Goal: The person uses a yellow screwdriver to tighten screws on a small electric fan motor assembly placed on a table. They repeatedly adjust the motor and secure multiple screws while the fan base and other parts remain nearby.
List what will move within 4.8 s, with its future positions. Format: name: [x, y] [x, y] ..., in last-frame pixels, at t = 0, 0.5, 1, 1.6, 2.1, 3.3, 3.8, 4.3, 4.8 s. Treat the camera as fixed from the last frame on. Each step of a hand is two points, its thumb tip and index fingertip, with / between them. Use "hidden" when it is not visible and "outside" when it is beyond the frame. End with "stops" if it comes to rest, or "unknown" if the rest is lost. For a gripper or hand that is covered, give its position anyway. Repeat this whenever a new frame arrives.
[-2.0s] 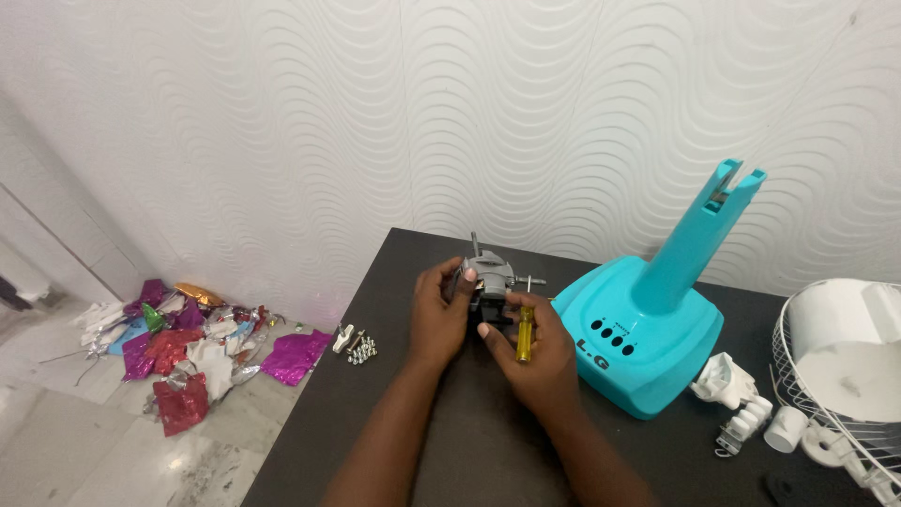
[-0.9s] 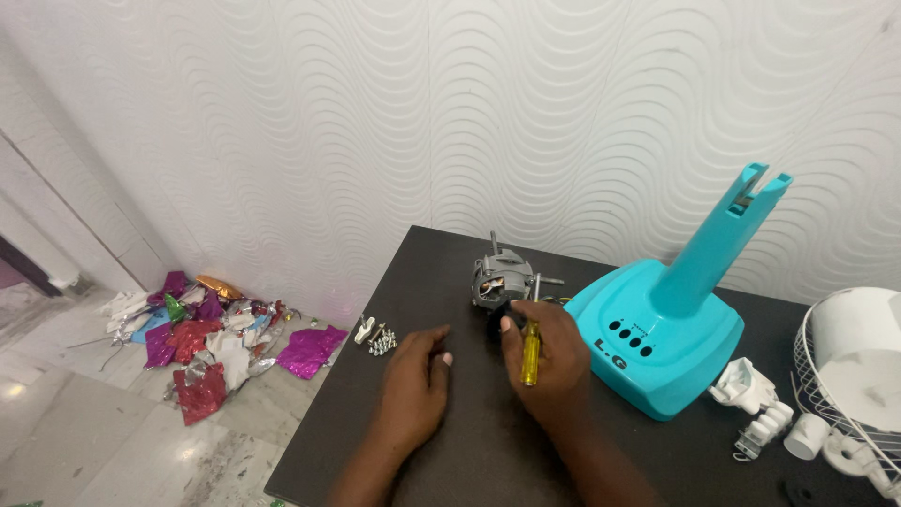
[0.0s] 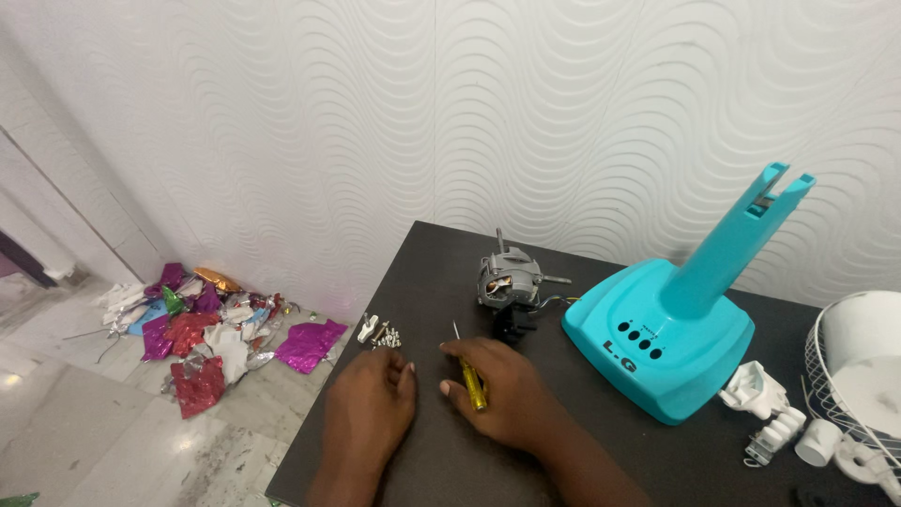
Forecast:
yellow screwdriver: [470, 379] [455, 364] [457, 371] [457, 374] [459, 374] [461, 377] [478, 368] [551, 322] [557, 321]
small metal screw: hidden hidden hidden hidden hidden [423, 348] [444, 330] [536, 288] [538, 286]
left hand: [410, 367]/[399, 367] [406, 360]/[374, 347] [394, 359]/[375, 342] [392, 356]/[381, 339] [392, 351]/[381, 339] [415, 352]/[404, 345] [439, 333]/[447, 336] [514, 313]/[498, 283] [524, 339]/[497, 288]
right hand: [445, 390]/[447, 348] [437, 375]/[445, 353] [440, 369]/[440, 348] [439, 369]/[439, 348] [439, 370]/[439, 348] [436, 363]/[435, 344] [448, 343]/[451, 329] [536, 290]/[544, 287] [536, 292]/[543, 289]

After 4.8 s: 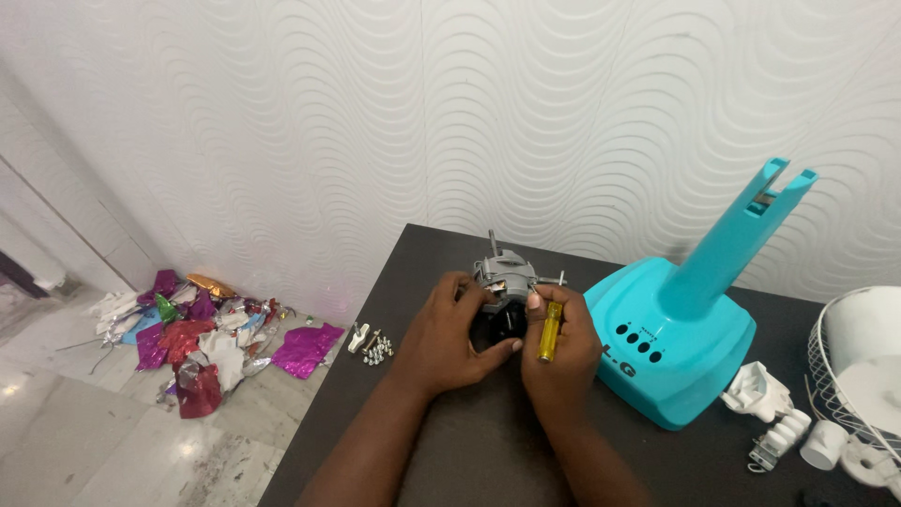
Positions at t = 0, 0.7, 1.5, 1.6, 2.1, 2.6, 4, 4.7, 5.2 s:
left hand: [518, 346]/[490, 293] [512, 335]/[487, 307] [505, 316]/[480, 298] [504, 314]/[480, 296] [509, 332]/[478, 296] [507, 330]/[478, 298] [507, 344]/[484, 302] [503, 339]/[490, 301] [489, 314]/[483, 300]
right hand: [530, 297]/[537, 294] [531, 297]/[536, 289] [529, 296]/[536, 291] [526, 299]/[533, 295] [527, 299]/[534, 294] [526, 298]/[535, 294] [507, 300]/[518, 300] [504, 316]/[529, 301] [507, 317]/[527, 303]

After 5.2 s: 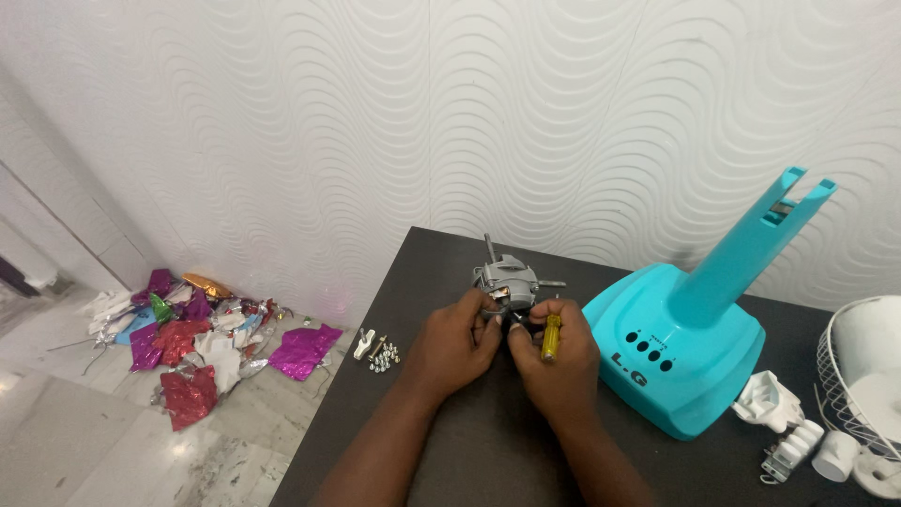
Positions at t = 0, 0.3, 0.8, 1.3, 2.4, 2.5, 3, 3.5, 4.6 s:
left hand: [498, 322]/[491, 308] [503, 322]/[491, 310] [504, 312]/[490, 311] [505, 314]/[491, 312] [503, 317]/[506, 303] [503, 315]/[505, 302] [504, 314]/[504, 303] [505, 314]/[506, 300] [522, 351]/[489, 316]
right hand: [516, 326]/[537, 312] [522, 321]/[536, 313] [519, 318]/[534, 316] [518, 316]/[536, 312] [520, 318]/[539, 311] [521, 317]/[541, 313] [520, 316]/[536, 311] [519, 316]/[537, 312] [530, 309]/[540, 302]

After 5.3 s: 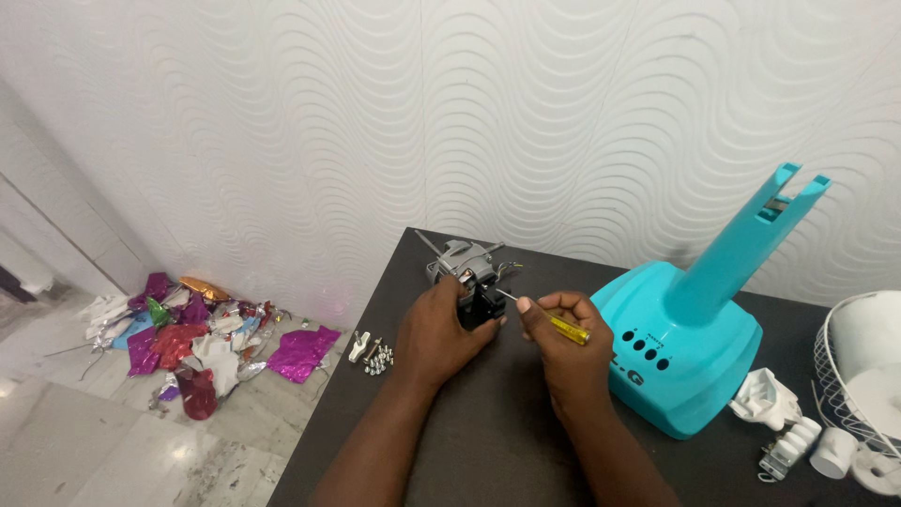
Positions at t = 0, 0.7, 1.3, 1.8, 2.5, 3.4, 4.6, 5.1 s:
yellow screwdriver: [556, 323] [542, 315] [530, 315] [524, 311] [521, 312] [522, 312] [522, 318] [526, 311]
right hand: [524, 304]/[537, 304] [535, 309]/[530, 303] [521, 314]/[533, 306] [516, 317]/[528, 306] [513, 316]/[528, 312] [512, 318]/[530, 313] [513, 309]/[527, 322] [504, 317]/[532, 310]

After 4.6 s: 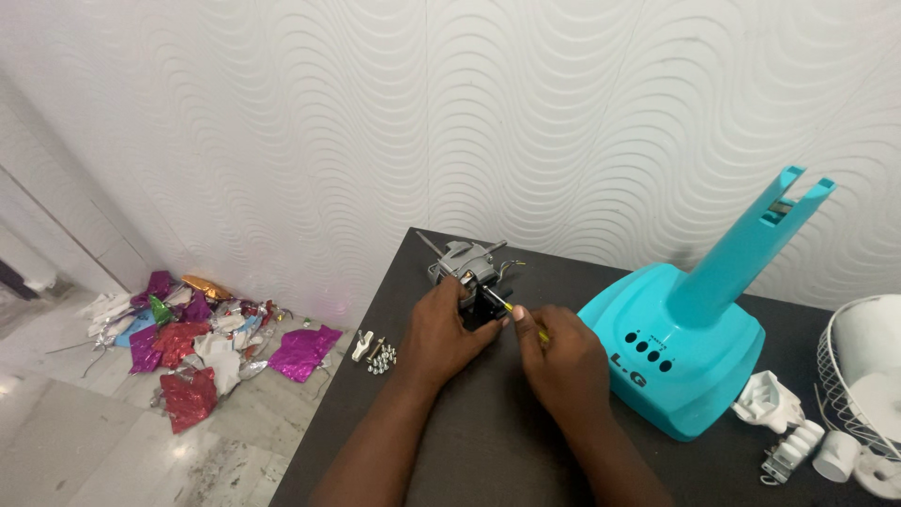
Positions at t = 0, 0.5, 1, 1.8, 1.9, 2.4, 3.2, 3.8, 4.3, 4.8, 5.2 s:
grey fan motor with black bracket: [469, 270] [477, 273] [490, 276] [485, 277] stops
left hand: [502, 321]/[465, 298] [503, 326]/[470, 304] [506, 330]/[480, 303] [495, 351]/[478, 297] [496, 348]/[479, 293] [398, 304]/[398, 292] [388, 375]/[395, 351] [387, 373]/[396, 339] [384, 355]/[389, 344] [388, 367]/[389, 347] [388, 369]/[387, 348]
right hand: [515, 311]/[530, 324] [506, 318]/[534, 312] [497, 323]/[523, 310] [501, 321]/[520, 305] [501, 321]/[520, 305] [499, 322]/[516, 309] [499, 327]/[510, 313] stops

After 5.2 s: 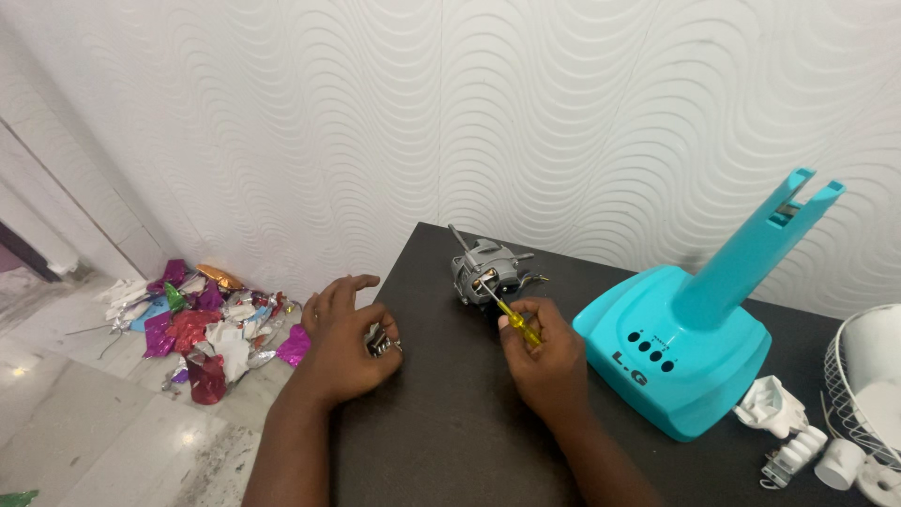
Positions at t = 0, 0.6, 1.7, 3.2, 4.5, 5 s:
yellow screwdriver: [518, 323] [518, 322] [542, 301] [559, 300] [560, 296] [569, 298]
grey fan motor with black bracket: [486, 275] [486, 275] [486, 275] [494, 269] [506, 275] [503, 273]
small metal screw: hidden [395, 339] [519, 298] [527, 301] [535, 303] [534, 307]
left hand: [391, 357]/[391, 337] [392, 349]/[390, 339] [514, 306]/[511, 295] [523, 327]/[493, 286] [533, 336]/[502, 294] [528, 333]/[499, 291]
right hand: [503, 320]/[513, 312] [505, 321]/[516, 312] [526, 306]/[514, 308] [537, 300]/[536, 303] [547, 295]/[540, 304] [556, 297]/[547, 300]

